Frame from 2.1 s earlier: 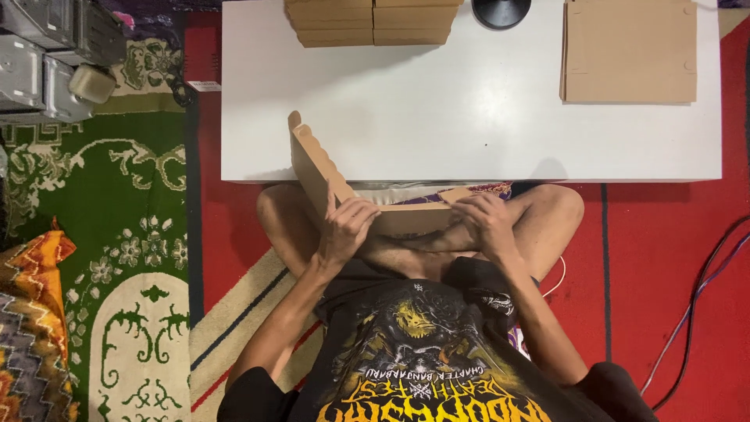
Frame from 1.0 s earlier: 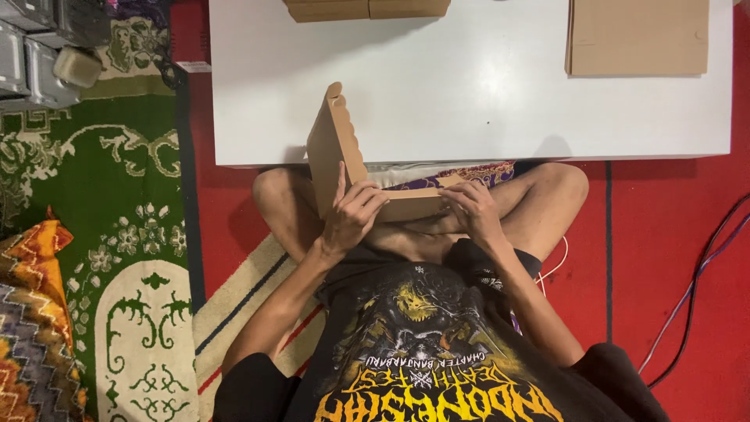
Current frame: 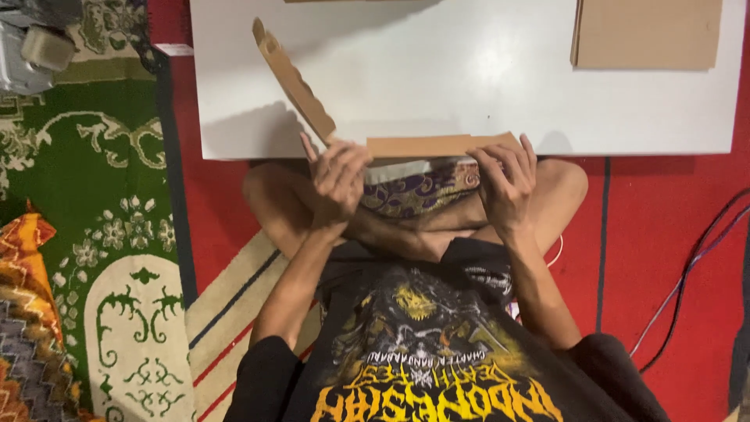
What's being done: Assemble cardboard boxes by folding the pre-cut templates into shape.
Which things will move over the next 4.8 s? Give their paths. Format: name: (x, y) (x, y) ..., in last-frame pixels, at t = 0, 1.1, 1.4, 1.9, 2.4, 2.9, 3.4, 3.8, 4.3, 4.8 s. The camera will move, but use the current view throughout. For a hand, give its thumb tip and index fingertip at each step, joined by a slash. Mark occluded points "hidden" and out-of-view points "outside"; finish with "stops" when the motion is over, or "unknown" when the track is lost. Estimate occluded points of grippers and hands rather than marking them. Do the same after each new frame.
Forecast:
brown cardboard box template with scalloped flaps: (375, 147) (368, 139) (370, 159) (374, 167) (382, 166) (379, 171) (382, 179) (380, 179) (376, 180) (372, 183)
left hand: (369, 156)/(372, 152) (365, 148)/(368, 144) (367, 166)/(370, 162) (364, 185)/(361, 179) (373, 187)/(383, 180) (380, 188)/(379, 185) (379, 199)/(383, 193) (374, 199)/(379, 193) (369, 199)/(373, 195) (363, 199)/(366, 196)
right hand: (481, 157)/(470, 150) (426, 149)/(420, 142) (455, 174)/(446, 165) (465, 176)/(453, 170) (467, 175)/(457, 168) (426, 184)/(422, 178) (426, 191)/(422, 186) (459, 187)/(456, 183) (462, 190)/(456, 180) (484, 194)/(480, 188)

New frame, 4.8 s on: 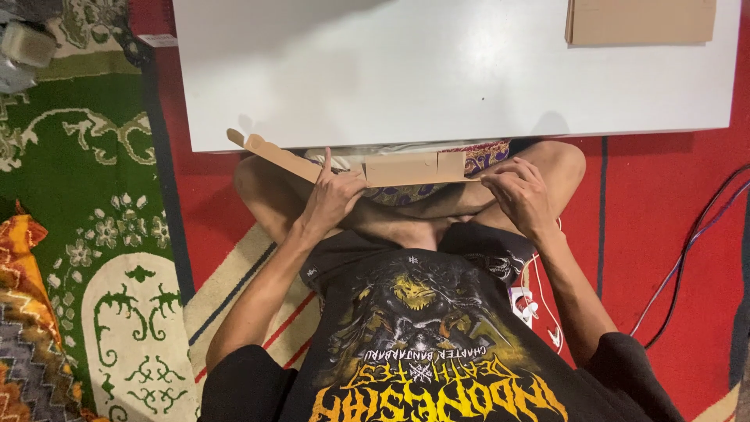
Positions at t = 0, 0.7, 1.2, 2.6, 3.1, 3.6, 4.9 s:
left hand: (363, 192)/(365, 189) (366, 181)/(368, 180) (371, 186)/(373, 185) (366, 185)/(370, 183) (371, 179)/(373, 175) (365, 185)/(367, 181) (365, 183)/(365, 179)
right hand: (488, 185)/(483, 179) (373, 182)/(376, 177) (452, 180)/(447, 175) (493, 174)/(493, 171) (398, 178)/(399, 170) (446, 172)/(445, 169) (375, 186)/(375, 180)

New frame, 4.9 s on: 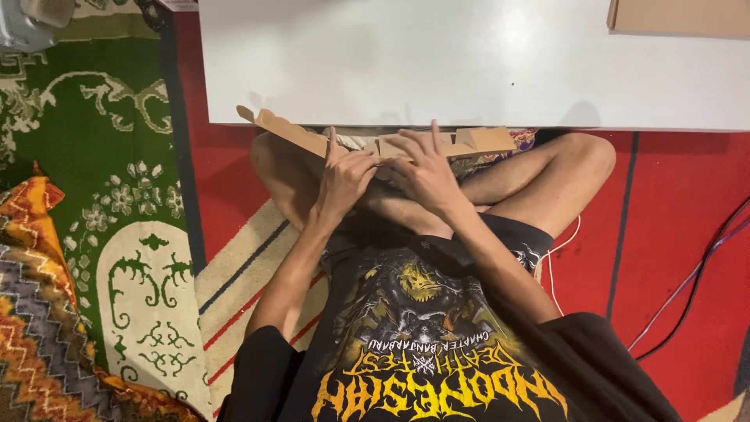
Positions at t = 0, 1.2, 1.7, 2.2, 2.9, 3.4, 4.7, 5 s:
right hand: (388, 171)/(389, 165) (525, 181)/(522, 163) (387, 169)/(384, 157) (470, 160)/(469, 159) (543, 160)/(536, 152) (387, 172)/(389, 164) (520, 175)/(517, 163) (474, 156)/(479, 139)

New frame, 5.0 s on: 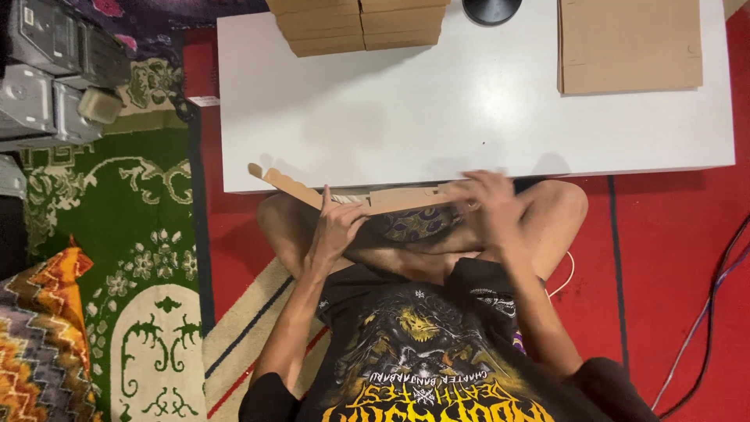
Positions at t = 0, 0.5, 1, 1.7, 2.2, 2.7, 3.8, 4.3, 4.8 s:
brown cardboard box template with scalloped flaps: (375, 203) (375, 206) (378, 212) (368, 222) stops
right hand: (454, 200)/(455, 184) (411, 215)/(407, 211) (474, 207)/(465, 198) (431, 203)/(430, 192) (399, 222)/(391, 216) (450, 207)/(444, 204) (393, 215)/(387, 210) (441, 204)/(438, 201) (452, 204)/(444, 198)

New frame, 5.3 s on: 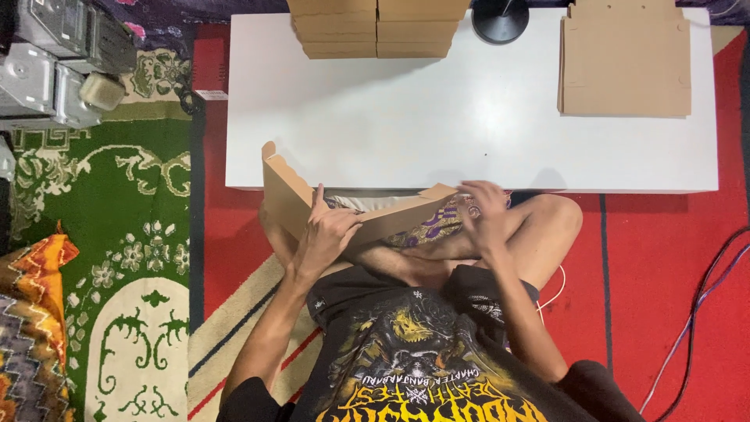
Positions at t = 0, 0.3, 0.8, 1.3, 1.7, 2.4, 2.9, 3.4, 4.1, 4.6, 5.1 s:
brown cardboard box template with scalloped flaps: (362, 225) (360, 226) (365, 228) (365, 228) (365, 228) (365, 223) (380, 177) (383, 175) (377, 179) (373, 190) (380, 198)
left hand: (359, 227)/(359, 224) (364, 226)/(366, 221) (364, 228)/(365, 225) (364, 228)/(365, 224) (363, 228)/(364, 224) (359, 221)/(363, 218) (375, 187)/(376, 186) (376, 191)/(377, 190) (374, 193)/(377, 193) (372, 202)/(375, 199) (375, 205)/(376, 204)
right hand: (458, 198)/(454, 188) (375, 226)/(369, 219) (433, 211)/(429, 207) (435, 210)/(431, 208) (438, 210)/(435, 208) (446, 207)/(442, 203) (470, 190)/(465, 186) (477, 196)/(470, 187) (435, 194)/(435, 178) (402, 198)/(398, 194) (456, 205)/(454, 201)

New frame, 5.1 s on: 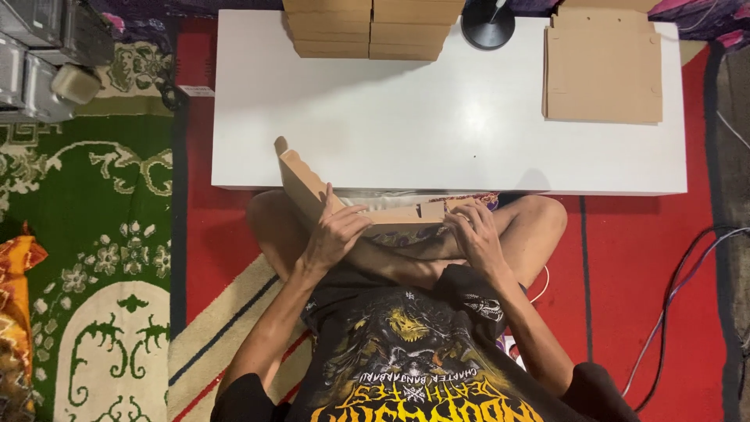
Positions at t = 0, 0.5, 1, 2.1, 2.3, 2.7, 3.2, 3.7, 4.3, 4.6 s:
brown cardboard box template with scalloped flaps: (374, 217) (372, 221) (368, 217) (371, 223) (371, 219) (375, 223) (374, 185) (380, 178) (370, 191) (381, 200)
left hand: (370, 225)/(370, 223) (369, 223)/(370, 221) (360, 222)/(364, 219) (367, 223)/(368, 221) (366, 220)/(371, 218) (377, 227)/(375, 227) (364, 200)/(370, 197) (370, 189)/(372, 186) (368, 208)/(370, 203) (369, 221)/(378, 212)
right hand: (449, 223)/(447, 219) (454, 227)/(452, 222) (474, 229)/(473, 216) (449, 215)/(448, 212) (455, 209)/(455, 205) (456, 217)/(455, 213) (476, 196)/(474, 190) (449, 195)/(444, 179) (434, 203)/(426, 195) (453, 213)/(442, 205)

